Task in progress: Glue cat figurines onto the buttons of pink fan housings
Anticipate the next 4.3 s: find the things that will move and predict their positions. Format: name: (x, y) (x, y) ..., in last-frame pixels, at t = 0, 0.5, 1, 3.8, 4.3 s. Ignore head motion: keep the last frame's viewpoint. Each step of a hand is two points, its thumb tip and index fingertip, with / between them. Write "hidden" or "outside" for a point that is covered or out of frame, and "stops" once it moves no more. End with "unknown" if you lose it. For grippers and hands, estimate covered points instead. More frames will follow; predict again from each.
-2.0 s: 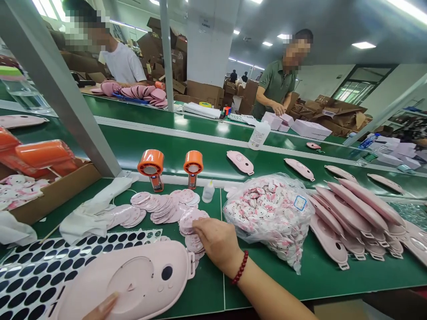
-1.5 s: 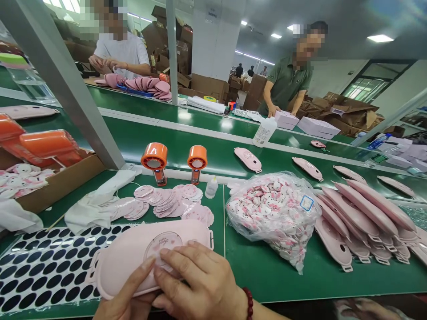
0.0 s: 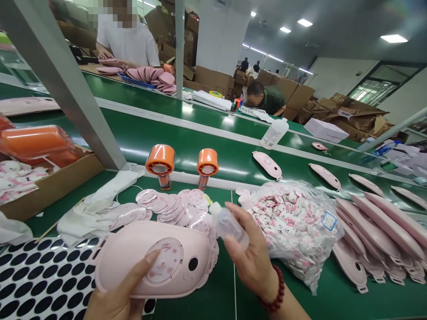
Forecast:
pink oval fan housing: (152, 260) (148, 289) (146, 295) (187, 279) (184, 284)
round pink printed disc: (164, 260) (175, 290) (174, 295) (197, 279) (195, 286)
small clear glue bottle: (229, 227) (236, 308) (240, 313) (234, 200) (234, 200)
white cat face figurine: hidden hidden hidden (196, 282) (196, 291)
left hand: (159, 248)/(135, 230) (166, 282)/(142, 259) (167, 285)/(141, 258) unknown
right hand: (224, 234)/(226, 209) (221, 318)/(221, 296) (225, 315)/(223, 303) (203, 307)/(190, 295) (207, 287)/(208, 253)

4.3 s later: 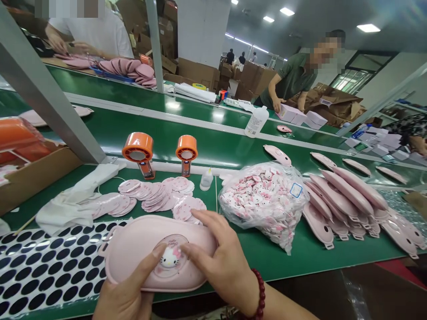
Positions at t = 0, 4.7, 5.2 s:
pink oval fan housing: (160, 253) (355, 193) (355, 193)
round pink printed disc: hidden (187, 211) (159, 265)
right hand: (180, 252)/(183, 226) (187, 218)/(184, 220) (178, 272)/(160, 278)

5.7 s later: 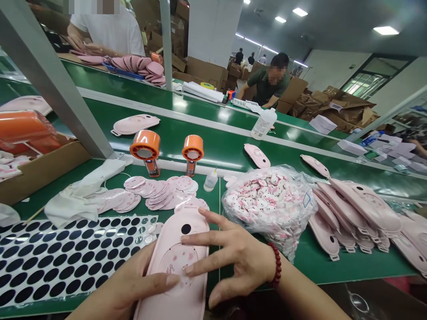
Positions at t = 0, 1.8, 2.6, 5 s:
pink oval fan housing: (177, 269) (155, 221) (137, 230) hidden
round pink printed disc: (179, 268) (164, 226) (147, 230) hidden
right hand: (197, 305)/(186, 273) (170, 217)/(176, 211) unknown

